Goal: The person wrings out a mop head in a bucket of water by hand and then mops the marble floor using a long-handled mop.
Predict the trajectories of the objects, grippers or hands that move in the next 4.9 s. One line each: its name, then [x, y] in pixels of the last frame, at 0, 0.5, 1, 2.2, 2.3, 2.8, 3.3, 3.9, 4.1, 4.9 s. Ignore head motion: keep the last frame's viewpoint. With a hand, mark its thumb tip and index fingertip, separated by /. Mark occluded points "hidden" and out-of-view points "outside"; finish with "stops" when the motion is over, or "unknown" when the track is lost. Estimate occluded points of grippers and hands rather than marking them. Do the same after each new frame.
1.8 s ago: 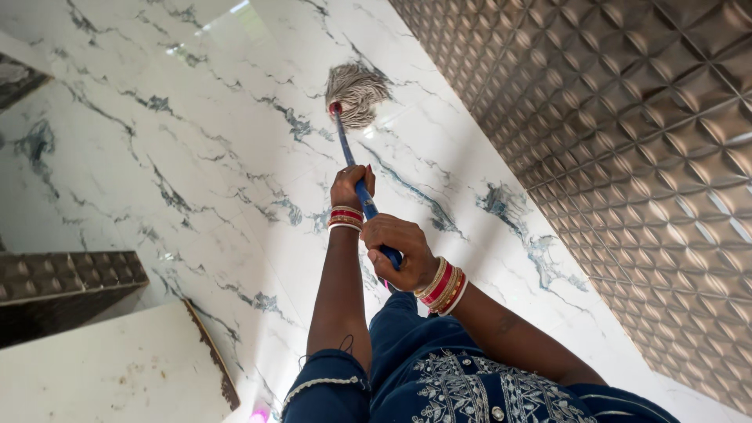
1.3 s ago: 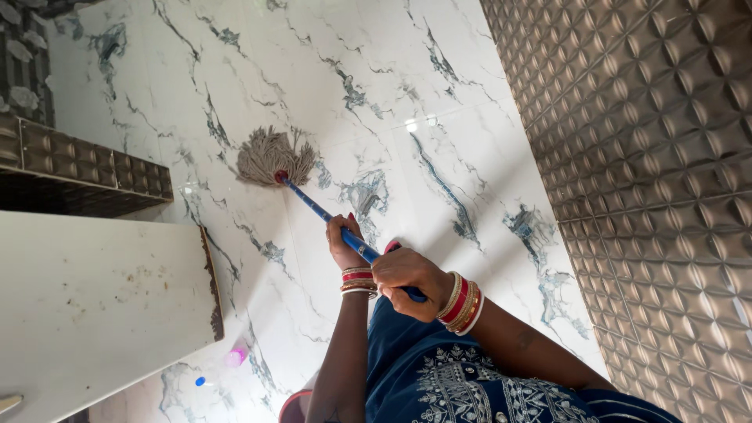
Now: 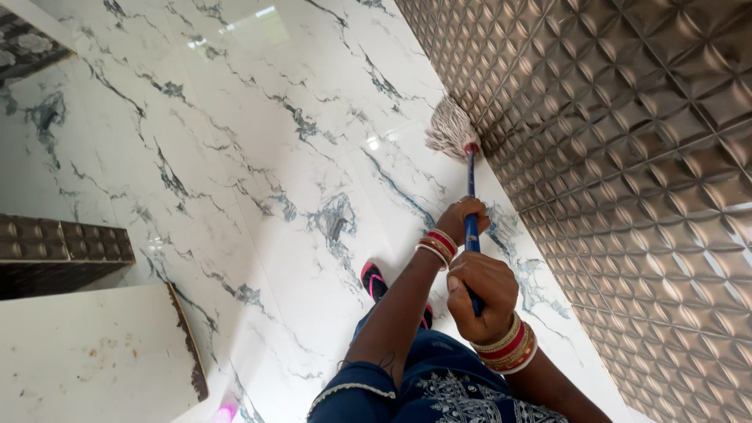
string mop with blue handle: [471, 183] [393, 236] [200, 333] [102, 400] [100, 412] [152, 337] [337, 296] [552, 394] [537, 386] [378, 397]
left hand: [488, 223]/[477, 223] [422, 247]/[417, 251] [269, 304]/[270, 313] [195, 375]/[191, 391] [197, 384]/[196, 402] [227, 313]/[219, 325] [378, 293]/[368, 298] [546, 386]/[531, 389] [521, 371]/[514, 374] [398, 370]/[399, 388]
right hand: [457, 282]/[457, 287] [358, 373]/[363, 375] outside outside outside outside outside outside outside outside

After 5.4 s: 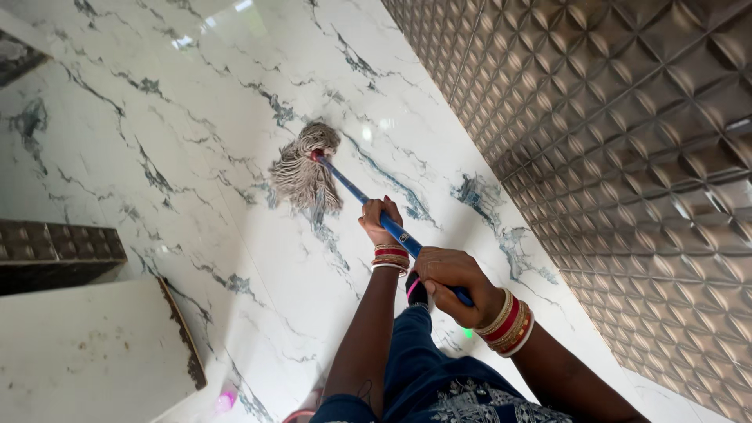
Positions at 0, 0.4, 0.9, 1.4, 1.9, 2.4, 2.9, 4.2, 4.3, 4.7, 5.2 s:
string mop with blue handle: [354, 190] [394, 83] [468, 141] [596, 334] [519, 327] [297, 335] outside [410, 252] [435, 259] [379, 259] [226, 376]
left hand: [387, 197]/[389, 213] [423, 137]/[400, 119] [485, 195]/[470, 188] [606, 336]/[580, 332] [534, 319]/[521, 323] [343, 312]/[342, 322] [290, 399]/[286, 413] [452, 267]/[439, 267] [467, 276]/[460, 276] [412, 271]/[406, 271] [294, 346]/[294, 354]
right hand: [430, 285]/[441, 293] [393, 161]/[398, 165] [480, 235]/[481, 241] outside outside outside outside [406, 420]/outside outside outside outside

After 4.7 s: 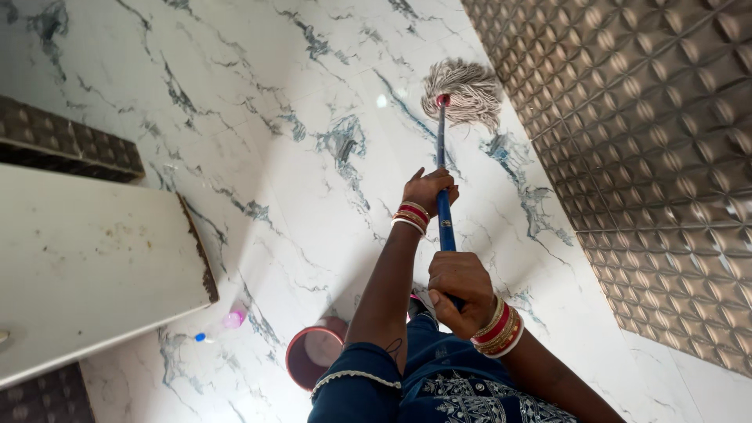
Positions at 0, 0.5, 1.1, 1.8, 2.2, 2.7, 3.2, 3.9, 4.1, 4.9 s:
string mop with blue handle: [441, 153] [276, 249] [310, 419] [244, 361] [256, 393] [244, 327] [318, 228] [532, 203] [561, 199] [745, 404]
left hand: [455, 188]/[449, 189] [332, 246]/[331, 255] [364, 361]/[361, 373] [302, 330]/[284, 336] [322, 366]/[321, 379] [312, 303]/[304, 322] [345, 237]/[350, 240] [528, 258]/[514, 232] [551, 260]/[536, 214] [721, 407]/[694, 404]
right hand: [434, 297]/[440, 299] [381, 366]/[397, 368] outside outside outside outside [368, 344]/[371, 347] [530, 329]/[531, 334] [551, 304]/[552, 309] outside

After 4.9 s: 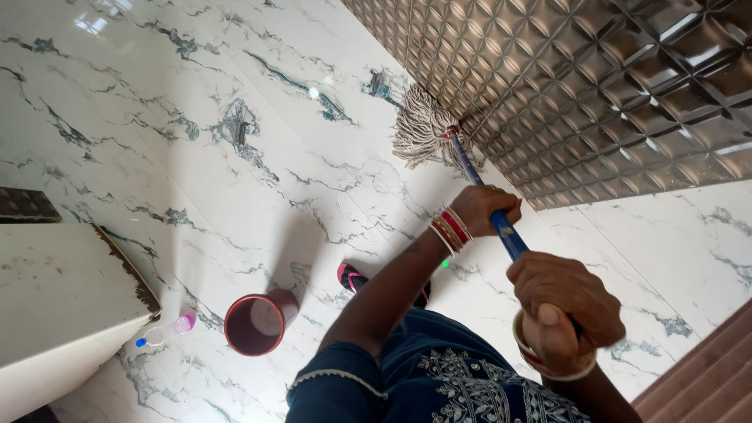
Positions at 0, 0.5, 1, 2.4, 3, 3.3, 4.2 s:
string mop with blue handle: [471, 173] [355, 163] [221, 269] [287, 18] [408, 83] [442, 119] [472, 382]
left hand: [514, 203]/[496, 210] [403, 184]/[396, 194] [284, 259]/[287, 270] [349, 88]/[335, 77] [445, 190]/[447, 137] [458, 205]/[455, 169] [484, 394]/[464, 377]
right hand: [547, 298]/[537, 307] [406, 292]/[410, 296] [320, 342]/[327, 340] [286, 99]/[287, 109] [403, 138]/[389, 154] [421, 180]/[405, 185] outside

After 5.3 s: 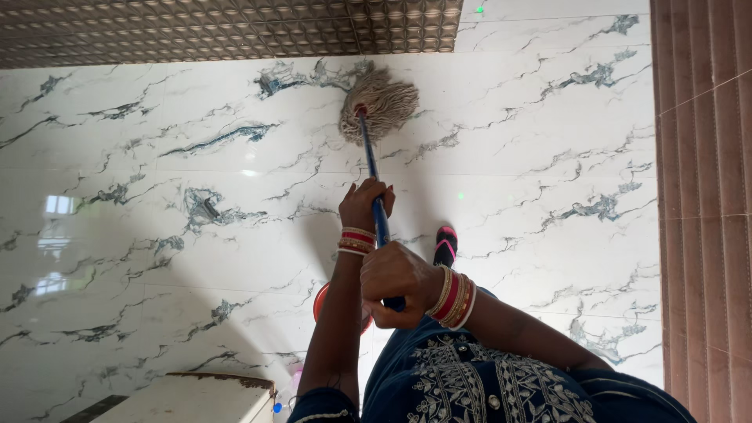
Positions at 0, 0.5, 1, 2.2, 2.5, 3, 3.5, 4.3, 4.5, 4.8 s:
string mop with blue handle: [371, 162] [378, 153] [536, 146] [743, 6] outside outside outside outside outside outside
left hand: [392, 192]/[386, 195] [404, 169]/[403, 176] [535, 182]/[535, 180] [689, 96]/[679, 89] [750, 50]/[738, 36] outside outside outside outside outside
right hand: [373, 303]/[386, 304] [429, 255]/[443, 259] [547, 265]/[555, 277] outside outside outside outside outside outside outside

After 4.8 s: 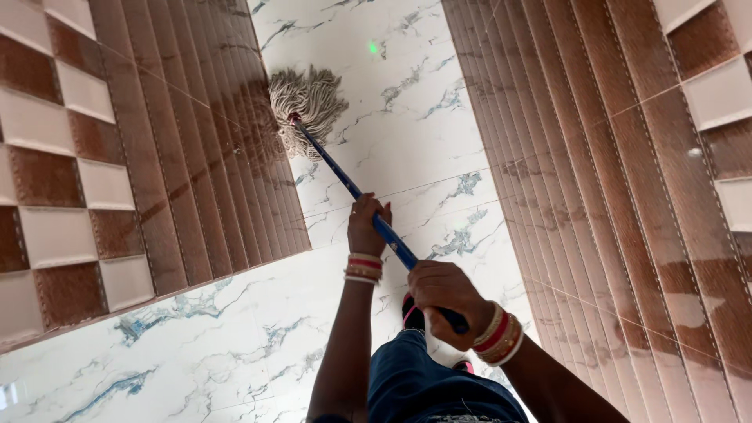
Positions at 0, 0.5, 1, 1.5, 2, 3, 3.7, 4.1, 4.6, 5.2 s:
string mop with blue handle: [347, 181] [399, 190] [564, 369] [457, 322] [368, 405] [440, 323] outside outside outside outside
left hand: [388, 205]/[381, 213] [433, 207]/[423, 210] [563, 356]/[547, 357] [460, 319]/[458, 323] [399, 374]/[394, 389] [473, 338]/[455, 304] outside outside outside outside
right hand: [429, 314]/[431, 313] [482, 351]/[483, 356] outside outside outside outside outside outside outside outside

